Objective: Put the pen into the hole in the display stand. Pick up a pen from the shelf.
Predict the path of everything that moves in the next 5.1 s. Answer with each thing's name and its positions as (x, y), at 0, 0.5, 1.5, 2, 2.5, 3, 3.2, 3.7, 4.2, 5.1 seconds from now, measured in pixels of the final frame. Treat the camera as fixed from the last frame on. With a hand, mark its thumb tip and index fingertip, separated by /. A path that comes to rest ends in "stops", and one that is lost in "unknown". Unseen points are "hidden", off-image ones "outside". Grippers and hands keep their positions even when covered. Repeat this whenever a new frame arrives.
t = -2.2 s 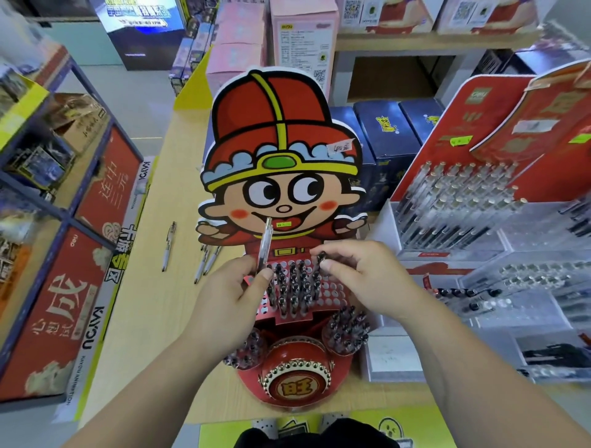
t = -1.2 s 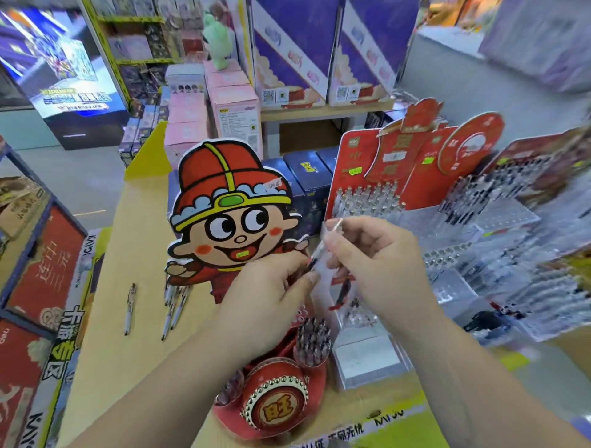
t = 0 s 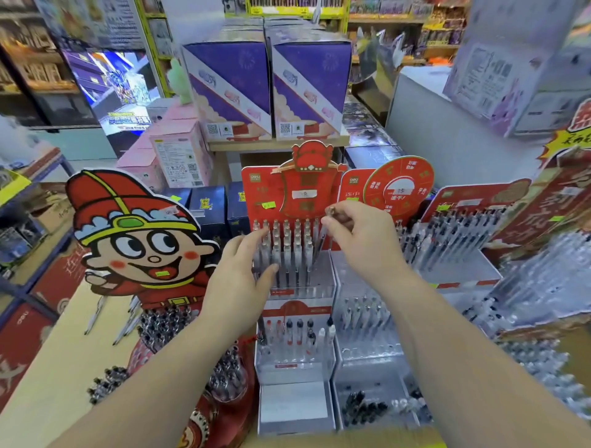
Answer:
clear pen with white top: (323, 233) (318, 246) hidden hidden hidden hidden hidden hidden hidden hidden
bunch of gel pens: (128, 319) (128, 319) (128, 319) (128, 319) (128, 319) (128, 319) (128, 319) (128, 319) (134, 296) (128, 308)
black gel pen with grey grip: (95, 315) (95, 315) (95, 315) (95, 315) (95, 315) (95, 315) (95, 315) (95, 315) (95, 315) (112, 317)
black gel pen with grey grip: hidden hidden hidden (182, 260) (182, 260) (182, 260) (182, 260) (182, 260) (180, 256) (157, 282)
clear pen with white top: hidden hidden hidden (183, 247) (183, 247) (183, 247) (183, 247) (170, 271) (133, 280) hidden
left hand: (273, 261)/(263, 225) (270, 260)/(262, 225) (122, 297)/(129, 288) outside (26, 322)/(47, 296) (125, 259)/(144, 248) (155, 249)/(176, 239) (165, 264)/(168, 265) (117, 289)/(145, 269) (109, 314)/(148, 290)
right hand: (326, 217)/(325, 218) (319, 234)/(323, 241) (206, 256)/(195, 258) outside (67, 332)/(94, 321) (134, 298)/(160, 298) (143, 292)/(169, 291) (144, 285)/(168, 289) (173, 259)/(183, 261) (128, 299)/(151, 303)

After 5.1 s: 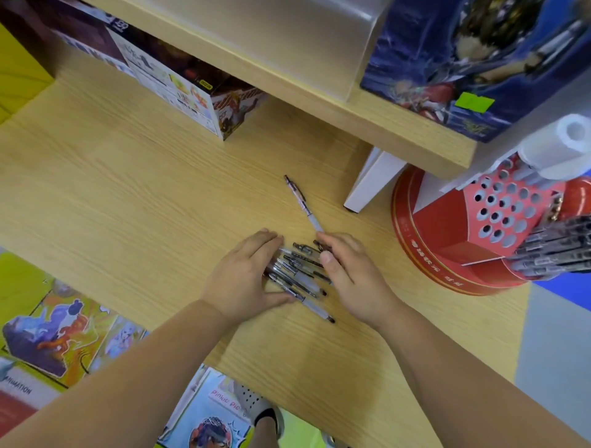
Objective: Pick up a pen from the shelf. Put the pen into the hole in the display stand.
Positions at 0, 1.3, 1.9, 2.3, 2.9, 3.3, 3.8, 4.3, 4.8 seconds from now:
bunch of gel pens: (300, 271) (307, 271) (311, 259) (338, 260) (399, 324) (435, 327) outside outside outside
left hand: (295, 300)/(277, 238) (289, 286)/(265, 254) (311, 263)/(284, 246) (313, 272)/(298, 265) (382, 343)/(363, 328) (421, 372)/(404, 363) outside outside outside
right hand: (323, 250)/(318, 234) (316, 294)/(320, 257) (311, 278)/(327, 257) (337, 281)/(356, 270) (407, 341)/(421, 335) (439, 338)/(454, 345) outside outside outside

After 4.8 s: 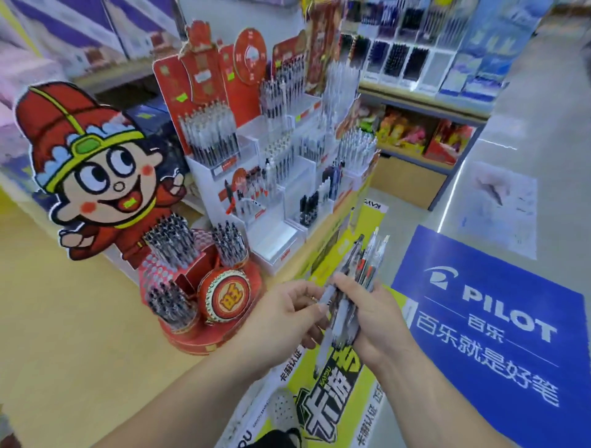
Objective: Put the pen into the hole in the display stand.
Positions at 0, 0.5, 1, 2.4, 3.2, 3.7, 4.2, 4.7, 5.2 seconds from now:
bunch of gel pens: (351, 291) (256, 199) (208, 180) (205, 191) (197, 187) (191, 181) (191, 179) (199, 168) (204, 176)
black gel pen with grey grip: hidden hidden (125, 209) (139, 245) hidden hidden hidden hidden hidden
black gel pen with grey grip: hidden hidden hidden hidden hidden (181, 221) (178, 222) (126, 200) (118, 192)
left hand: (324, 305)/(326, 303) (241, 185)/(237, 200) (103, 199)/(106, 193) (133, 238)/(129, 239) (120, 229)/(124, 226) (183, 203)/(172, 199) (172, 194)/(176, 193) (124, 196)/(119, 181) (113, 196)/(109, 176)
right hand: (333, 278)/(336, 282) (243, 219)/(248, 214) (190, 191)/(192, 186) (190, 201)/(189, 195) (179, 198)/(180, 193) (168, 179)/(168, 177) (171, 186)/(174, 185) (185, 180)/(187, 178) (189, 191)/(189, 185)

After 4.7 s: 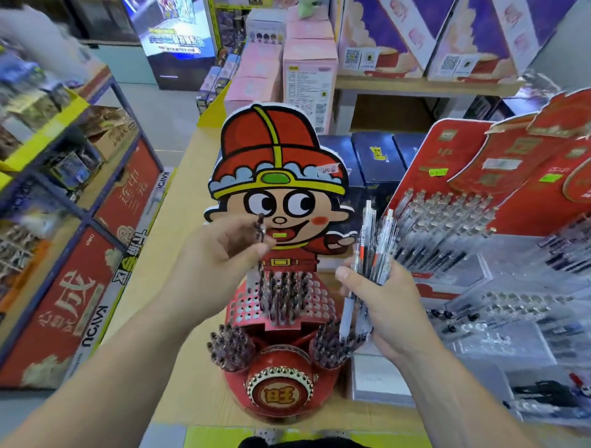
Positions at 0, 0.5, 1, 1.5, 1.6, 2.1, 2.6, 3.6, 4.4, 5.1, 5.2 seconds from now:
bunch of gel pens: (368, 268) (366, 277) (367, 285) (364, 288) (365, 288) (362, 287) (354, 291) (363, 284) (376, 284) stops
black gel pen with grey grip: (260, 251) (262, 237) (263, 256) (270, 260) (271, 261) hidden hidden hidden hidden hidden hidden
black gel pen with grey grip: hidden hidden hidden hidden hidden hidden hidden (329, 295) (285, 238) (287, 260) (287, 260)
left hand: (264, 244)/(272, 227) (258, 234)/(268, 217) (266, 250)/(267, 254) (273, 255)/(272, 260) (275, 258)/(277, 260) (280, 250)/(287, 259) (273, 248)/(277, 252) (322, 259)/(334, 258) (277, 217)/(286, 207) (289, 250)/(293, 243) (289, 249)/(293, 241)
right hand: (338, 269)/(345, 266) (335, 278)/(341, 270) (338, 283)/(346, 278) (337, 284)/(342, 279) (337, 285)/(343, 280) (334, 287)/(340, 282) (325, 289)/(332, 284) (332, 281)/(325, 269) (343, 282)/(348, 280) stops

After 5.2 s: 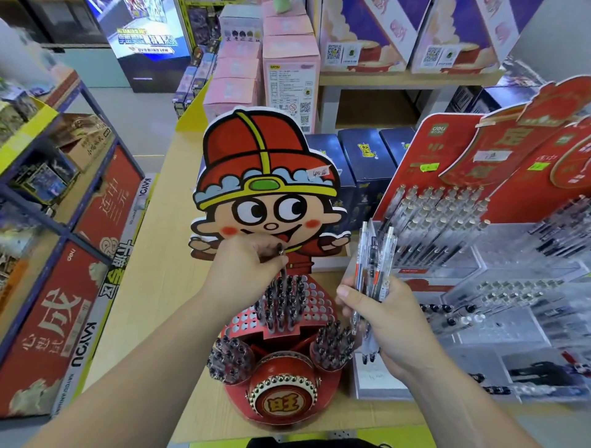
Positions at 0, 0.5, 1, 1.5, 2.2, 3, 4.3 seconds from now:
bunch of gel pens: (372, 285) (369, 290) (371, 292) (363, 280) (357, 274) (358, 284) (436, 306)
left hand: (283, 255)/(287, 247) (283, 259)/(286, 250) (288, 261)/(292, 251) (282, 266)/(288, 259) (281, 261)/(286, 252) (283, 262)/(290, 263) (397, 241)/(408, 238)
right hand: (340, 288)/(344, 284) (337, 292)/(342, 287) (339, 296)/(343, 292) (330, 286)/(338, 282) (325, 281)/(332, 276) (327, 287)/(334, 282) (391, 301)/(396, 299)

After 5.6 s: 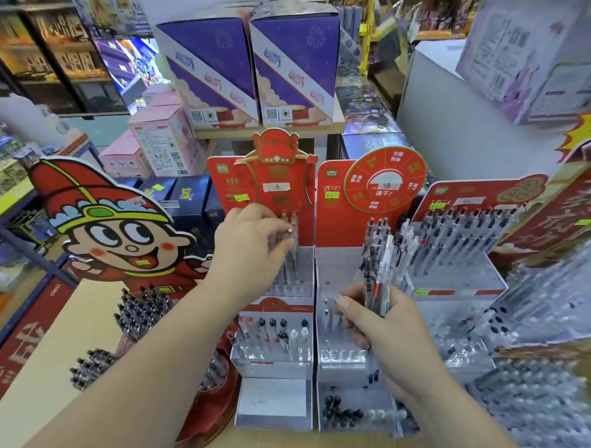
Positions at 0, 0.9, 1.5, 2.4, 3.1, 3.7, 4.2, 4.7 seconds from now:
bunch of gel pens: (378, 286) (352, 316) (373, 307) (375, 302) (373, 303) (313, 308) (211, 315) (160, 295)
clear pen with white top: hidden (346, 283) (324, 261) (290, 243) (292, 249) hidden hidden hidden
black gel pen with grey grip: hidden hidden hidden hidden hidden hidden (190, 319) (82, 285)
left hand: (289, 237)/(290, 226) (350, 264)/(344, 251) (310, 228)/(319, 225) (288, 222)/(290, 206) (294, 255)/(291, 236) (299, 299)/(302, 303) (179, 296)/(185, 298) (73, 261)/(72, 260)
right hand: (338, 300)/(344, 297) (307, 313)/(323, 322) (341, 299)/(348, 309) (351, 288)/(355, 308) (346, 292)/(352, 311) (285, 310)/(292, 323) (190, 309)/(192, 323) (145, 288)/(146, 300)

